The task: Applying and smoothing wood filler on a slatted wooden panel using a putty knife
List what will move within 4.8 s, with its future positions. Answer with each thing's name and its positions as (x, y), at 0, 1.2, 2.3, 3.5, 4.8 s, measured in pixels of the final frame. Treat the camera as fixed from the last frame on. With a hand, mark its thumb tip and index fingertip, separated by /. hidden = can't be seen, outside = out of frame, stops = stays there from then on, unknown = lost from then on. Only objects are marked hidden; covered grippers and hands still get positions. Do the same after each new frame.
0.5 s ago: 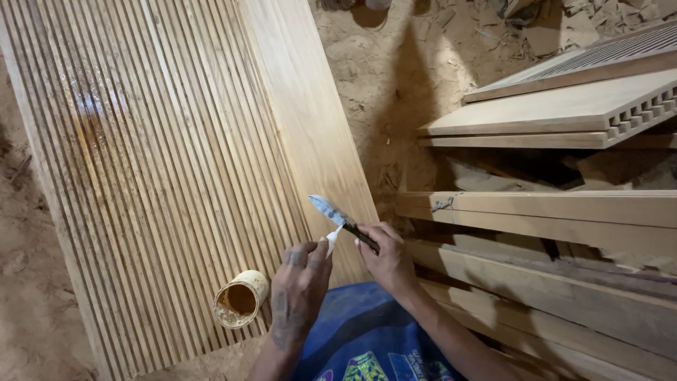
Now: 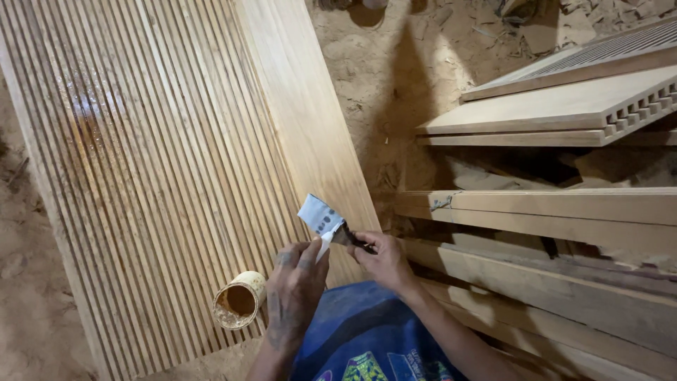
small white glue bottle: (325, 243) (325, 242) (323, 244) (322, 243) (316, 229)
left hand: (327, 252)/(318, 240) (328, 253)/(318, 238) (328, 253)/(316, 237) (327, 252)/(314, 238) (325, 234)/(314, 222)

